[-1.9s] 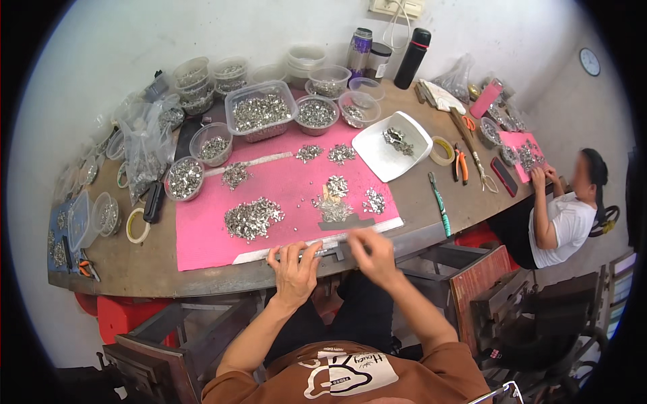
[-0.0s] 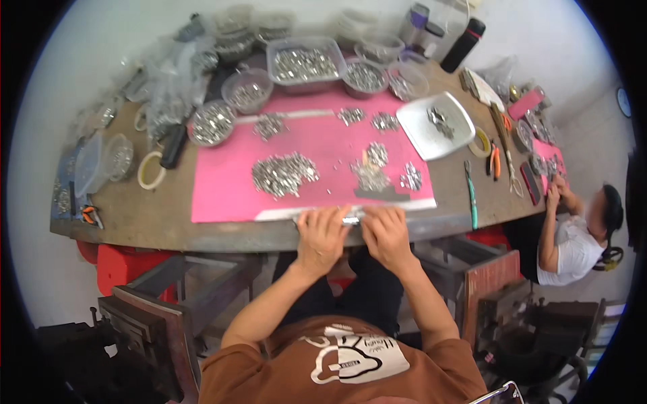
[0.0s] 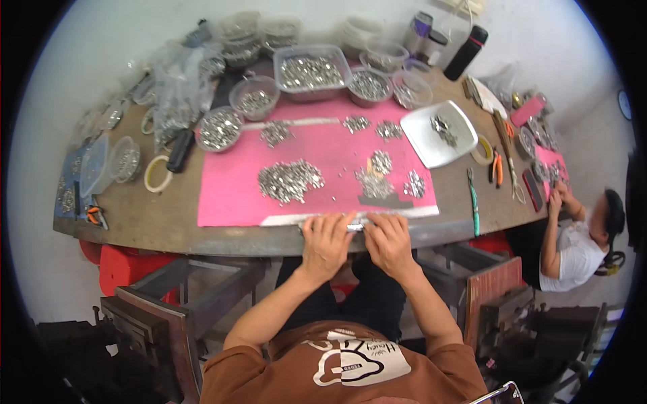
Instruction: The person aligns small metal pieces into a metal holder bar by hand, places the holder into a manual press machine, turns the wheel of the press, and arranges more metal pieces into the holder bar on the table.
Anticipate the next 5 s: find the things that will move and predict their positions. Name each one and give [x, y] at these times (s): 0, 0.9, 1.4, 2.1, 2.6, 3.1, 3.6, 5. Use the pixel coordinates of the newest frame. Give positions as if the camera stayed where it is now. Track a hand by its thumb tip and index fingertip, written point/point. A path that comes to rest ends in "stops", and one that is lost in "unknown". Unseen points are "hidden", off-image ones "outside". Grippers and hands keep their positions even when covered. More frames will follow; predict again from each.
metal holder bar: [346, 226] [340, 231] [332, 229] [335, 226] [328, 227] [344, 227] stops
left hand: [350, 236]/[352, 214] [282, 134]/[278, 131] [277, 127]/[275, 123] [298, 167]/[301, 161] [312, 206]/[319, 200] [317, 205]/[317, 200] [328, 223]/[326, 220] [331, 232]/[328, 219]
right hand: [368, 234]/[369, 227] [302, 137]/[303, 134] [348, 223]/[350, 220] [342, 228]/[341, 223] [343, 228]/[343, 225] [381, 208]/[377, 201] [388, 206]/[385, 199] [352, 128]/[356, 126]

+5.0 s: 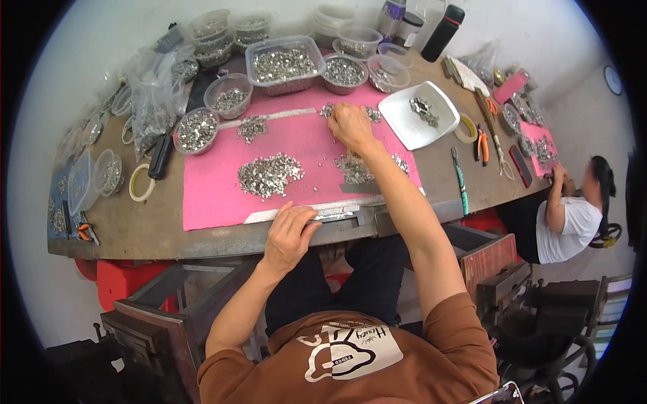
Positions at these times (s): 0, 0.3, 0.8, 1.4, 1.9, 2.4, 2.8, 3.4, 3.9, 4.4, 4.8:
right hand: [330, 118]/[334, 116] [358, 152]/[366, 153] [378, 197]/[381, 194] [347, 211]/[350, 209] [348, 214]/[350, 210] [363, 185]/[358, 180] [350, 182]/[346, 180] [351, 212]/[352, 209] [349, 215]/[350, 210] [351, 218]/[349, 210] [287, 141]/[286, 136]

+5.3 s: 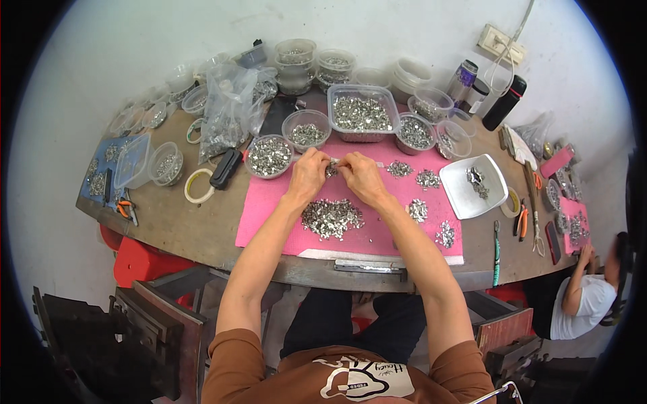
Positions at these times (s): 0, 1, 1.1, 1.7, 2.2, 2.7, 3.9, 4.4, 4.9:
left hand: [327, 161]/[328, 158] [359, 232]/[353, 228] [359, 232]/[354, 229] [365, 255]/[364, 251] [369, 261]/[367, 257] [370, 265]/[370, 259] [361, 228]/[362, 222] [364, 233]/[363, 229] [357, 228]/[356, 225]
right hand: [342, 169]/[343, 165] [379, 238]/[381, 233] [379, 237]/[382, 232] [384, 244]/[387, 242] [378, 262]/[380, 258] [380, 262]/[383, 259] [369, 235]/[370, 228] [375, 233]/[376, 229] [366, 233]/[368, 227]

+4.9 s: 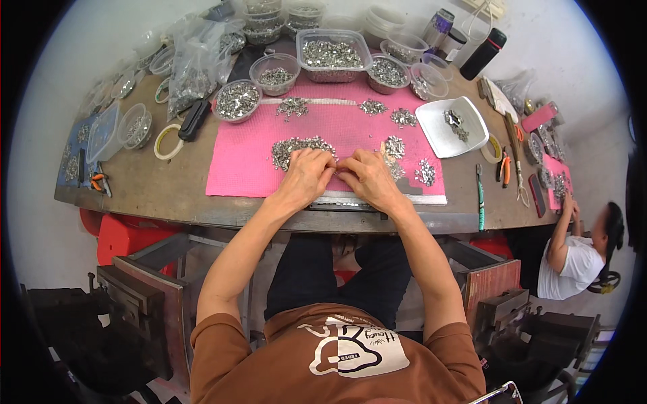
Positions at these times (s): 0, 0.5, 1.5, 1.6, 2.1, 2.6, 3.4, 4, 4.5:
metal holder bar: [339, 207] [339, 207] [355, 207] [355, 207] [355, 207] [357, 207] [357, 205] [349, 204] [388, 217]
left hand: [332, 169]/[330, 166] [319, 179]/[318, 176] [354, 205]/[354, 200] [354, 205]/[354, 200] [356, 207]/[356, 201] [356, 212]/[356, 201] [353, 209]/[352, 201] [337, 211]/[330, 189] [361, 210]/[366, 194]
right hand: [342, 175]/[343, 169] [335, 172]/[340, 169] [364, 205]/[368, 201] [364, 204]/[369, 201] [367, 208]/[369, 203] [335, 167]/[338, 163] [372, 199]/[374, 196] [382, 219]/[382, 195] [412, 253]/[425, 228]

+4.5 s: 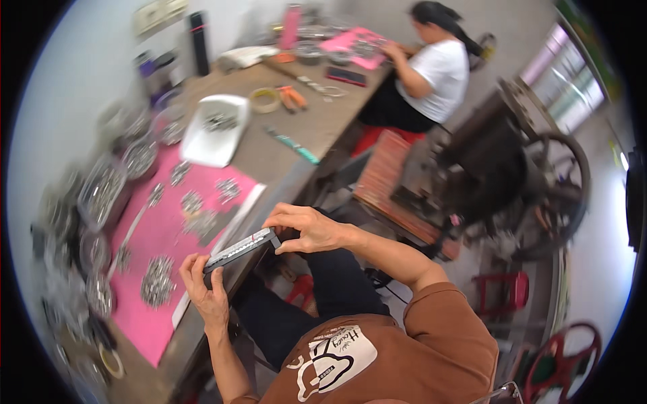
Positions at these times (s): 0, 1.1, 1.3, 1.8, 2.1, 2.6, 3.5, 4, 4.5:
metal holder bar: [241, 249] [414, 188] [420, 188] [426, 187] [429, 187] [427, 187] [424, 185] [429, 183] [328, 196]
left hand: [222, 267]/[210, 256] [418, 184]/[417, 167] [423, 217]/[419, 173] unknown
right hand: [283, 250]/[267, 226] [519, 246]/[533, 245] [527, 253]/[530, 257] [582, 199]/[581, 205] [584, 189]/[583, 199] [577, 207]/[578, 213] [589, 180]/[597, 175] [593, 178]/[599, 175] [354, 201]/[355, 174]

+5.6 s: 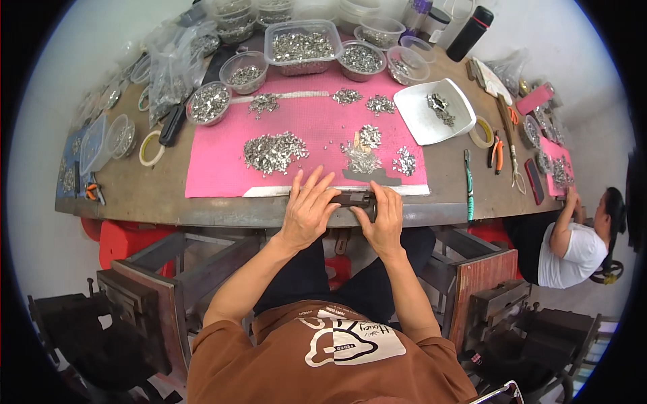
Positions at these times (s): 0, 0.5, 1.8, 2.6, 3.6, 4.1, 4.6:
metal holder bar: [346, 199] [328, 199] [336, 200] [331, 200] [338, 199] [337, 199] [337, 214]
left hand: [336, 206]/[336, 191] [262, 212]/[271, 208] [321, 211]/[313, 185] [322, 210]/[315, 188] [319, 205]/[314, 187] [317, 203]/[314, 186] [100, 178]/[190, 20]
right hand: [355, 207]/[373, 182] [357, 208]/[371, 188] [397, 170]/[397, 166] [356, 199]/[358, 196] [385, 147]/[386, 145] stops

